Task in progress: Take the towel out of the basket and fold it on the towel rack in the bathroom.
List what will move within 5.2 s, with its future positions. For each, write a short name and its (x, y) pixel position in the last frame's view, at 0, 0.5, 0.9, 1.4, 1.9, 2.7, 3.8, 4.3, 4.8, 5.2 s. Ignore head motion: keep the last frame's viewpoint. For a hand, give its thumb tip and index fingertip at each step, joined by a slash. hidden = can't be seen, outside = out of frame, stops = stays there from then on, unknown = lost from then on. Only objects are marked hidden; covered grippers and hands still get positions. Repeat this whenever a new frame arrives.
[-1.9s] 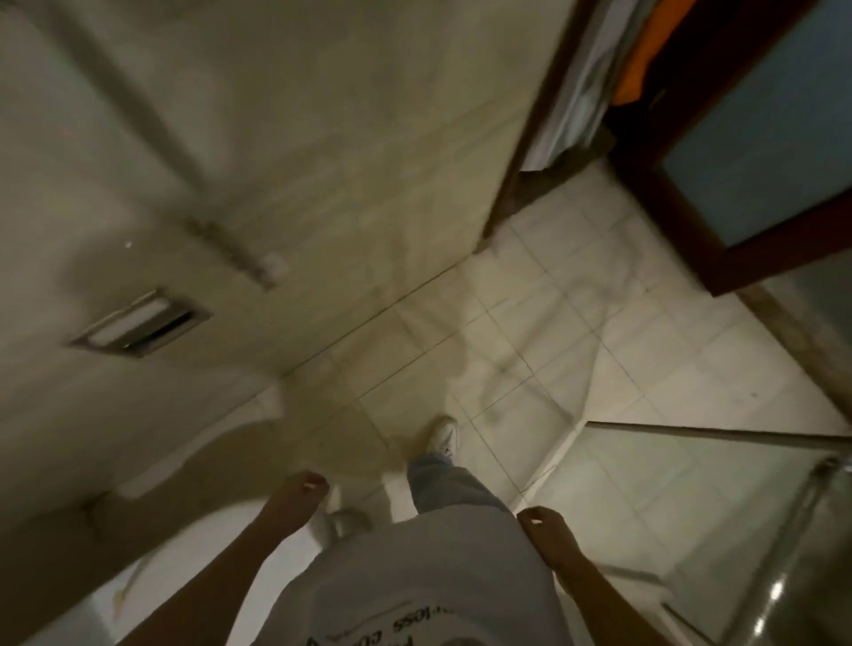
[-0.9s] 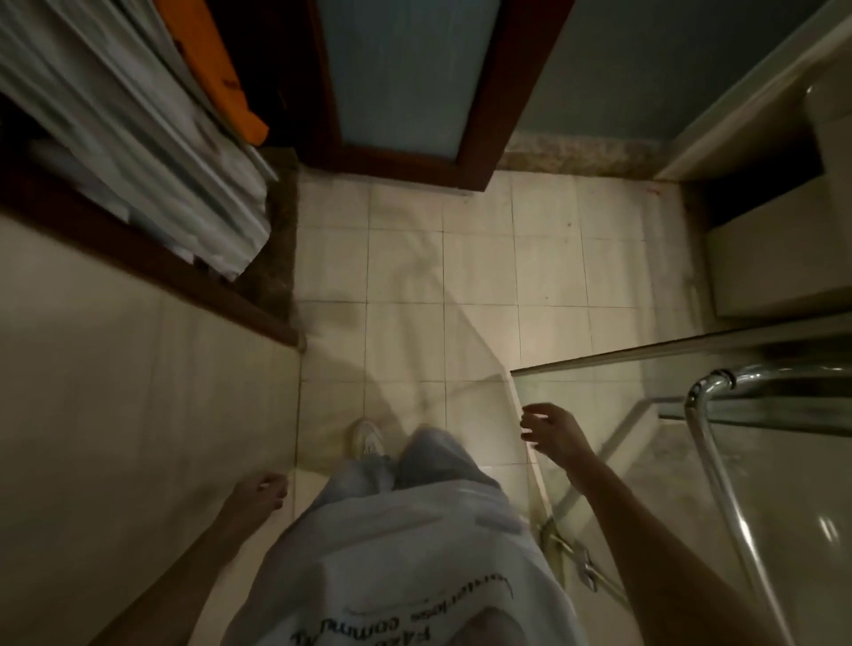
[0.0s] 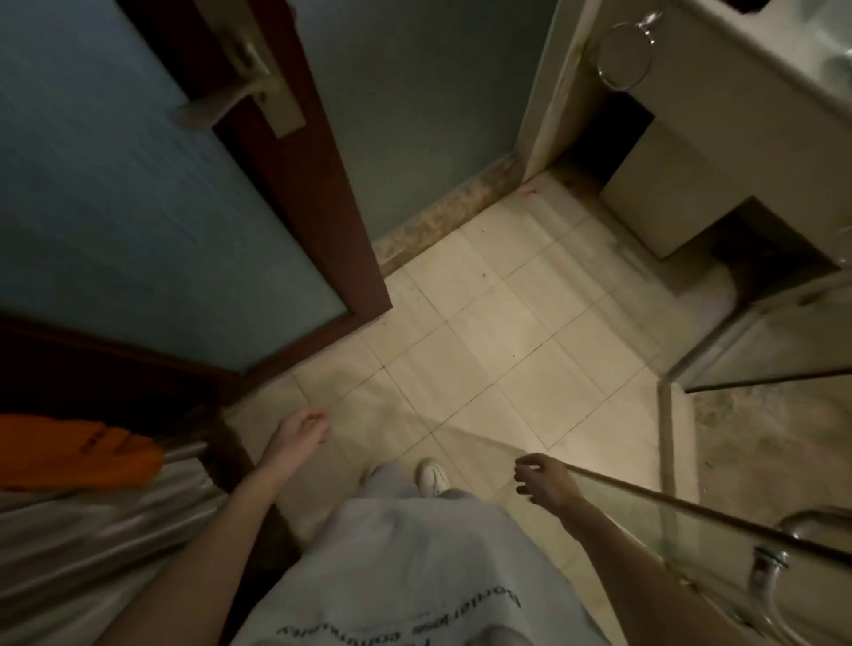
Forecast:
left hand: (326, 425)/(330, 423) (347, 328)/(350, 330) (398, 270)/(399, 274) (588, 164)/(591, 168) (652, 140)/(651, 146) outside outside outside outside outside
right hand: (519, 468)/(517, 467) (568, 344)/(568, 347) (631, 305)/(630, 307) (659, 323)/(653, 326) (782, 249)/(775, 252) outside outside outside outside outside

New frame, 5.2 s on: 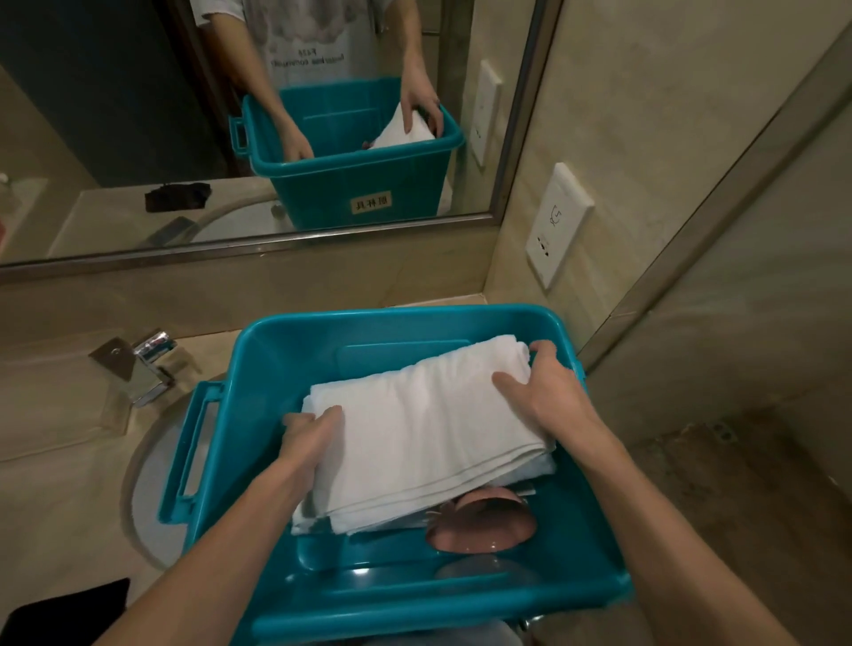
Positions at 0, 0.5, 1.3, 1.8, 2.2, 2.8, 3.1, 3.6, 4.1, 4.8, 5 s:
folded white terry towel: (423, 433) (422, 435) (399, 383) (542, 429) hidden hidden hidden hidden hidden hidden hidden
left hand: (338, 412)/(316, 422) (351, 411)/(345, 423) (272, 356)/(269, 350) (354, 317)/(356, 225) unknown
right hand: (499, 372)/(528, 359) (500, 368)/(525, 367) (506, 346)/(526, 332) outside unknown

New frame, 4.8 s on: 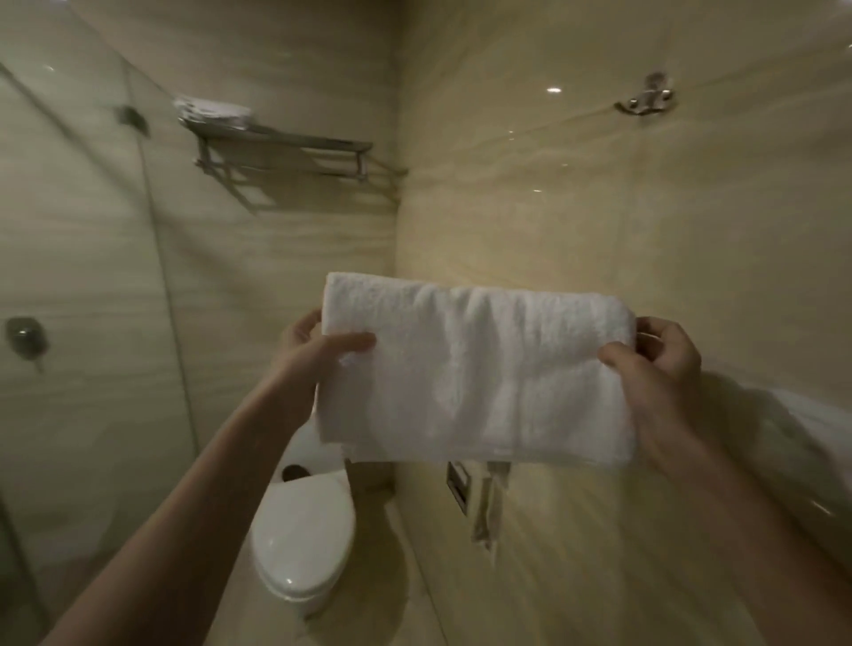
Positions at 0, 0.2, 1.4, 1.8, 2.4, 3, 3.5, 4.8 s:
folded white terry towel: (477, 373) (424, 309) (313, 193) (328, 176) (328, 141) (325, 129) stops
left hand: (373, 341)/(356, 311) (338, 294)/(308, 269) (260, 179)/(246, 160) (287, 163)/(273, 146) (289, 122)/(279, 107) (288, 101)/(271, 87) (282, 99)/(273, 90) (309, 135)/(298, 120)
right hand: (601, 346)/(626, 323) (519, 279)/(535, 262) (366, 180)/(374, 171) (371, 164)/(379, 157) (367, 131)/(375, 126) (365, 117)/(371, 111) (356, 111)/(364, 106) (340, 138)/(337, 116)

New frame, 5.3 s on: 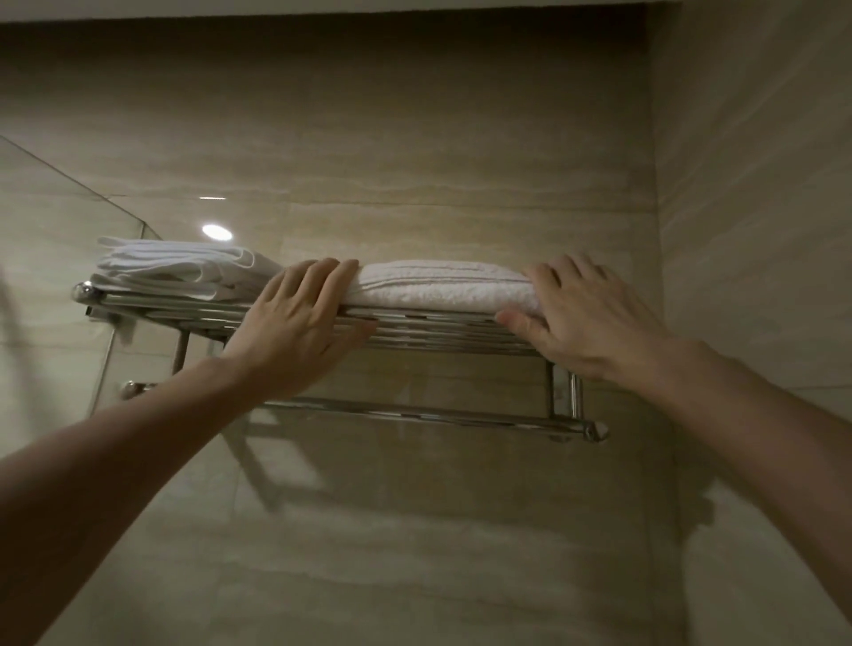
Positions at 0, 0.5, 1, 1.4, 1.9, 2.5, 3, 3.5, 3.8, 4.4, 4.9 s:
left hand: (370, 322)/(350, 267) (276, 522)/(284, 452) outside unknown
right hand: (500, 308)/(530, 277) (501, 478)/(521, 401) outside unknown

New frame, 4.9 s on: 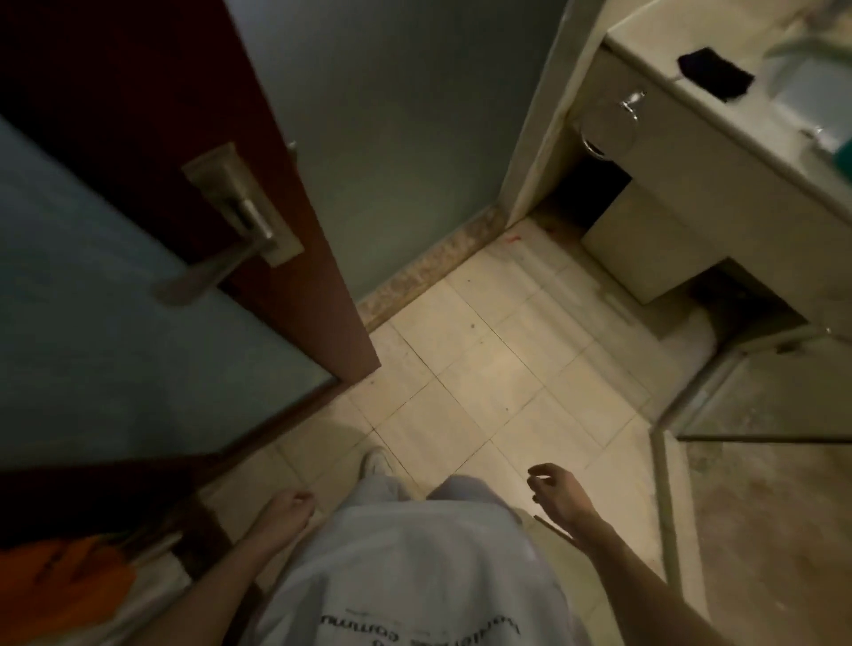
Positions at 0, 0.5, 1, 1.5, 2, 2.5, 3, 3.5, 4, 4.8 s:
left hand: (308, 510)/(313, 521) (445, 311)/(446, 314) (498, 244)/(498, 250) (650, 138)/(652, 144) outside outside outside outside outside outside
right hand: (532, 484)/(529, 480) (580, 466)/(576, 467) (704, 290)/(699, 292) (765, 286)/(760, 294) outside outside outside outside outside outside

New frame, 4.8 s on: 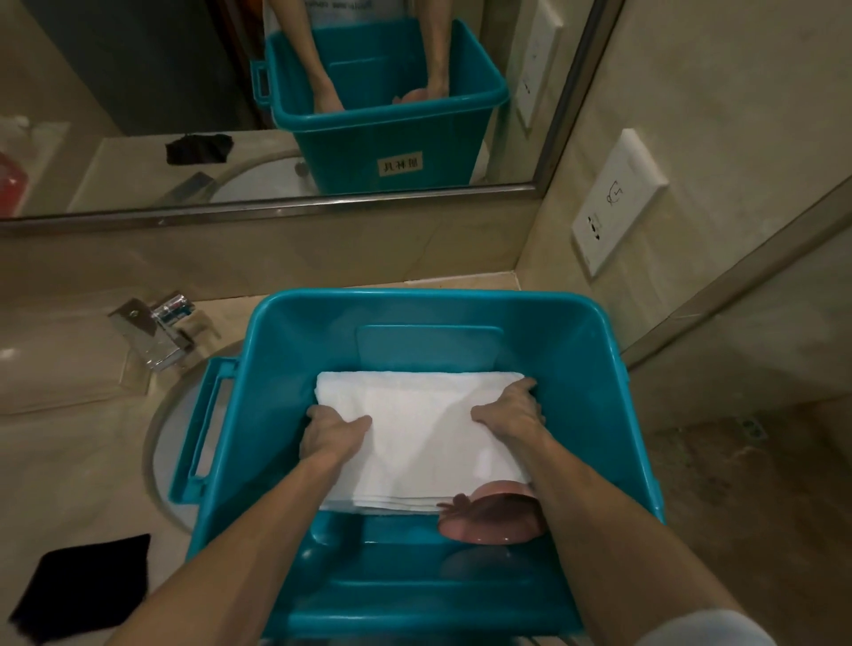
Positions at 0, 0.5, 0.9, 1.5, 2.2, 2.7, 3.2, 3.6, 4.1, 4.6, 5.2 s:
folded smooth white towel: (421, 438) (418, 439) (419, 437) (424, 437) (448, 433) (443, 436) (441, 417) (320, 411) hidden hidden hidden
left hand: (365, 417)/(322, 418) (345, 410)/(323, 420) (337, 417)/(322, 419) (362, 417)/(344, 414) (393, 430)/(374, 430) (375, 424)/(372, 419) (337, 398)/(337, 365) (204, 377)/(260, 298) (174, 293)/(287, 197) unknown
right hand: (474, 416)/(534, 385) (466, 416)/(519, 392) (470, 412)/(540, 383) (483, 414)/(500, 412) (510, 397)/(552, 379) (518, 403)/(537, 386) (547, 399)/(570, 371) (537, 418)/(593, 380) unknown

